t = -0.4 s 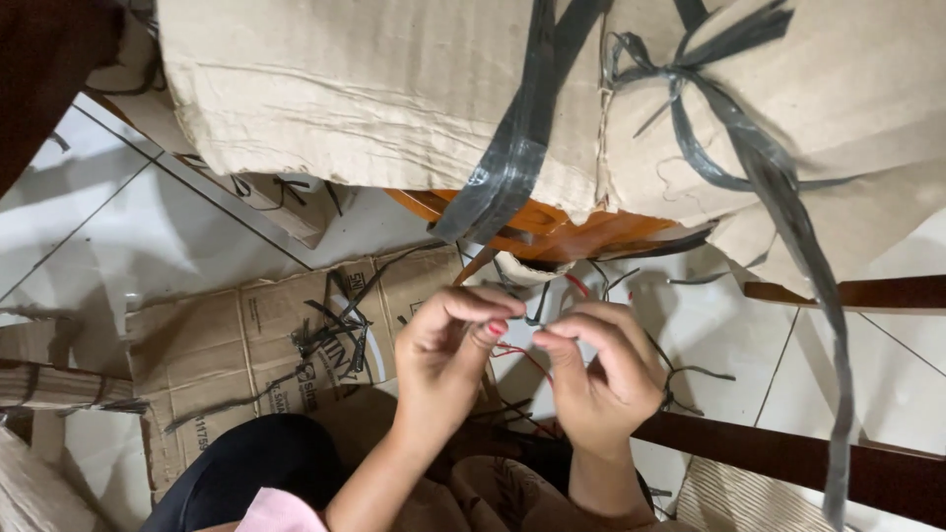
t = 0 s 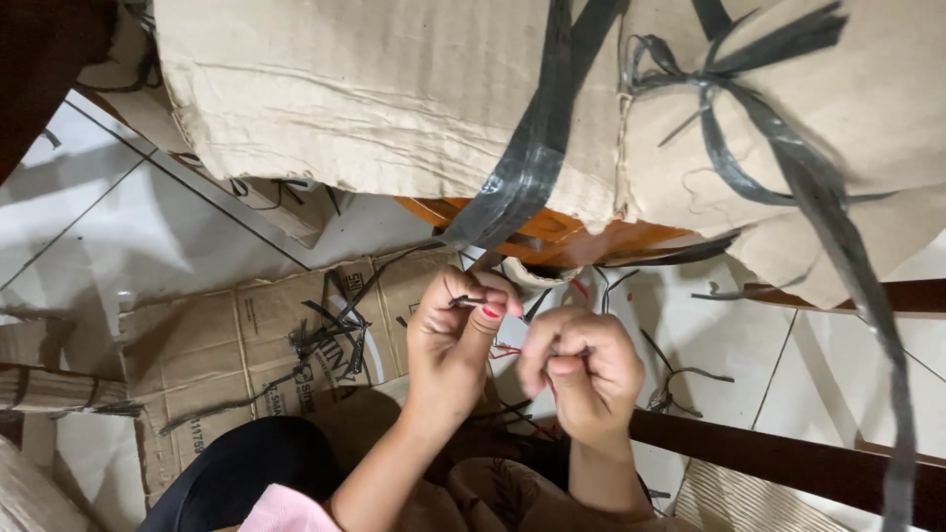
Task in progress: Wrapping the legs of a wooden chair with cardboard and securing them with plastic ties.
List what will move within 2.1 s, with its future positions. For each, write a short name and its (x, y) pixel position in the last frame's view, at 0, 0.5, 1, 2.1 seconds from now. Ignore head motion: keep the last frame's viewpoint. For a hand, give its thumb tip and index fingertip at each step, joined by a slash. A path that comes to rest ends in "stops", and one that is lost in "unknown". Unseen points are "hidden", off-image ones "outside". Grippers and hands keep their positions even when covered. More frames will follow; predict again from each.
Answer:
thin black plastic tie: (473, 301) (501, 304) (518, 292) (565, 298)
left hand: (504, 304)/(489, 305) (498, 307)/(488, 316) (526, 303)/(457, 263) (549, 308)/(523, 282)
right hand: (556, 353)/(563, 348) (565, 276)/(562, 297) (550, 290)/(557, 296) (557, 332)/(572, 346)

